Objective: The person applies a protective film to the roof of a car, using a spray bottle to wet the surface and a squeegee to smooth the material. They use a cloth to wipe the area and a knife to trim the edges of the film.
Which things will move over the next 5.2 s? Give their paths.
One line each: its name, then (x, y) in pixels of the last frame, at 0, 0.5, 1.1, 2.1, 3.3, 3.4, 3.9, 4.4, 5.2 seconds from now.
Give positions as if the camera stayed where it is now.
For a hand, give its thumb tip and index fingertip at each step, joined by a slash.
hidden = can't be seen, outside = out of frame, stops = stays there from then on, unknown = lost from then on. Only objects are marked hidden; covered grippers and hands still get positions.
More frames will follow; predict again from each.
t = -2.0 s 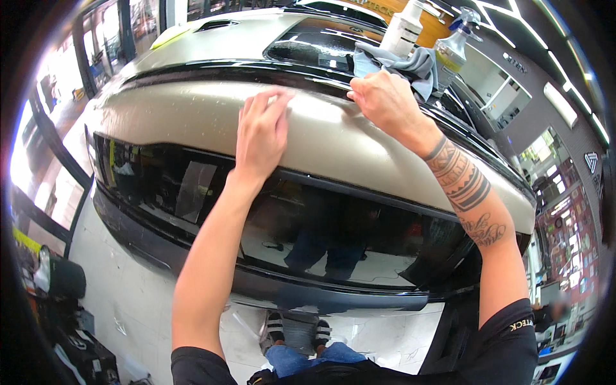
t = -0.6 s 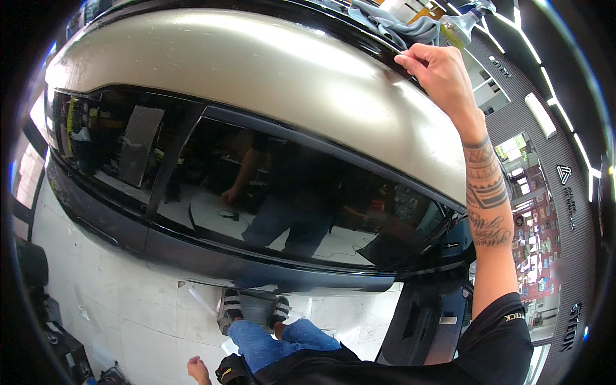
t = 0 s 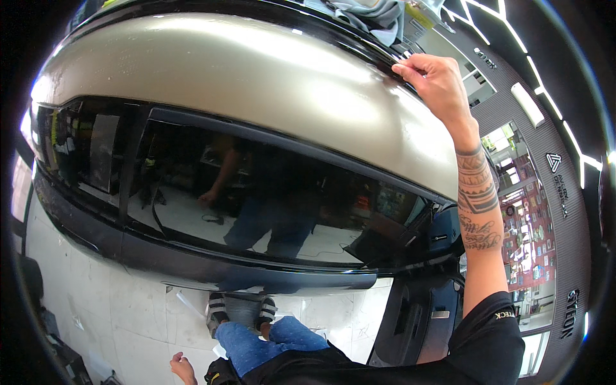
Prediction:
clear protective film: (383, 75) (413, 98) (439, 120) (446, 122) (449, 117) (451, 116) (448, 112) (457, 119) (461, 133)
left hand: (181, 360)/(179, 356) (183, 363)/(180, 358) (188, 345)/(183, 335) (431, 92)/(431, 85) (438, 89)/(435, 77) (440, 89)/(437, 77) (435, 90)/(433, 76) (442, 118)/(447, 115) (475, 174)/(482, 165)
right hand: (397, 67)/(405, 69) (427, 92)/(431, 91) (453, 117)/(454, 116) (461, 130)/(465, 132) (464, 126)/(464, 129) (464, 128)/(463, 130) (464, 120)/(463, 119) (464, 119)/(466, 116) (456, 113)/(456, 101)

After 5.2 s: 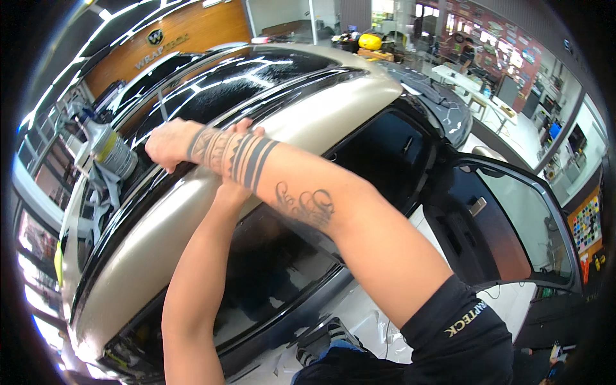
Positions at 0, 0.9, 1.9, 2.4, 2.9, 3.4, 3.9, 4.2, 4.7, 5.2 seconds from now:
clear protective film: (193, 169) (191, 171) (178, 172) (176, 173) (175, 180) (178, 184) (178, 184) (179, 184) (185, 178) (190, 169)
left hand: (266, 146)/(264, 128) (264, 130)/(257, 126) (224, 151)/(219, 137) (172, 191)/(171, 189) (168, 204)/(166, 195) stops
right hand: (173, 170)/(167, 158) (171, 171)/(166, 158) (179, 165)/(175, 156) (177, 164)/(180, 155) (180, 164)/(184, 155) (180, 169)/(186, 161) (183, 172)/(192, 166) (184, 172)/(194, 165) (200, 156)/(204, 157) (211, 142)/(217, 138)

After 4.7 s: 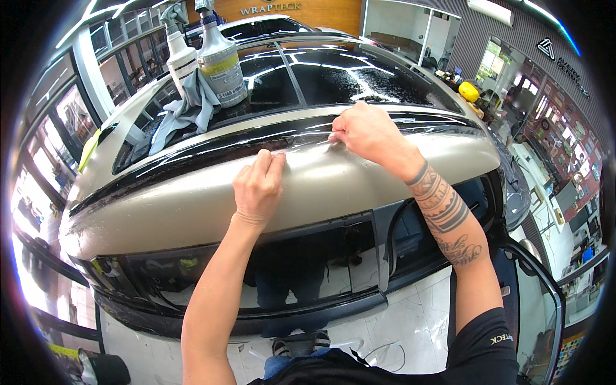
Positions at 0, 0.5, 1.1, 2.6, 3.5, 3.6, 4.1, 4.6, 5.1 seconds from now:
clear protective film: (310, 146) (320, 141) (336, 141) (374, 131) (384, 134) (387, 135) (399, 132) (409, 133) (422, 127)
left hand: (276, 164)/(280, 157) (271, 162)/(278, 155) (273, 159)/(278, 154) (346, 126)/(333, 130) (351, 139)/(349, 140) (352, 139)/(350, 140) (352, 139)/(350, 140) (352, 138)/(350, 137) (398, 128)/(392, 125)
right hand: (338, 133)/(340, 137) (355, 127)/(360, 126) (387, 124)/(390, 121) (391, 124)/(395, 119) (402, 123)/(408, 123) (405, 123)/(410, 124) (426, 122)/(428, 123) (441, 123)/(441, 123) (435, 119)/(436, 120)

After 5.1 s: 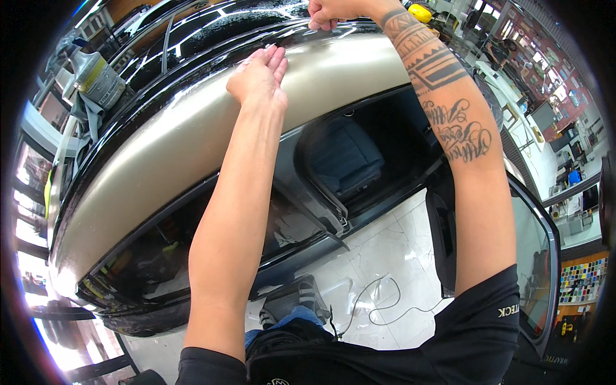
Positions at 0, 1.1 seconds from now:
clear protective film: (300, 38) (319, 36)
right hand: (315, 23)/(320, 25) (352, 23)/(356, 25)

